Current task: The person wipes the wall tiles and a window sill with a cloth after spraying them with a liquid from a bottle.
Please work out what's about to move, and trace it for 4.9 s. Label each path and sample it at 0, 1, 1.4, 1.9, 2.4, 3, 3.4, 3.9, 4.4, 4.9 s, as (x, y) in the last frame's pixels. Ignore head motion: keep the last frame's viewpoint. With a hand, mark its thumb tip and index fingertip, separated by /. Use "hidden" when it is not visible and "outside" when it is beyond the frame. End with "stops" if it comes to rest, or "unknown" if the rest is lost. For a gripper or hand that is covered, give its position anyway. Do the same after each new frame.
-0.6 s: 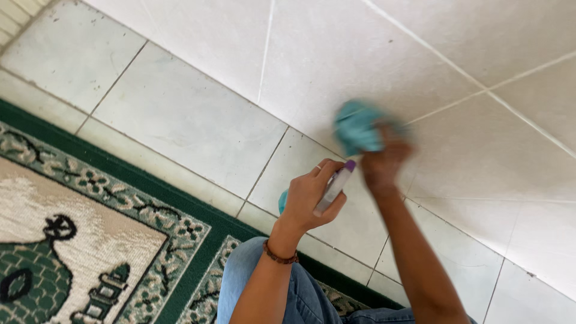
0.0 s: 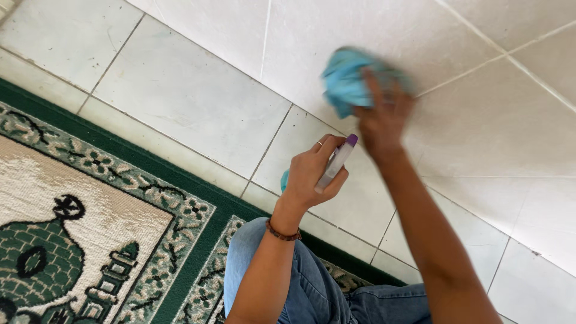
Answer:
teal cleaning cloth: (356, 81) (316, 120) (396, 173) (311, 127) (408, 182) (402, 165) (518, 181) (469, 159) (355, 174) (292, 198)
blue spray bottle with purple nozzle: (324, 169) (328, 170) (328, 168) (331, 171) (339, 175) (334, 178) (367, 205) (387, 221) (373, 213) (293, 177)
left hand: (342, 166)/(345, 141) (343, 168)/(348, 140) (341, 167)/(349, 141) (343, 168)/(349, 144) (351, 173)/(360, 148) (346, 172)/(355, 156) (377, 193)/(388, 182) (411, 197)/(424, 183) (423, 164)/(435, 147) (323, 173)/(308, 129)
right hand: (348, 134)/(345, 129) (317, 145)/(317, 126) (396, 186)/(395, 182) (312, 144)/(313, 138) (402, 190)/(403, 187) (406, 173)/(412, 168) (507, 192)/(516, 191) (465, 175)/(470, 152) (357, 167)/(339, 159) (298, 162)/(274, 164)

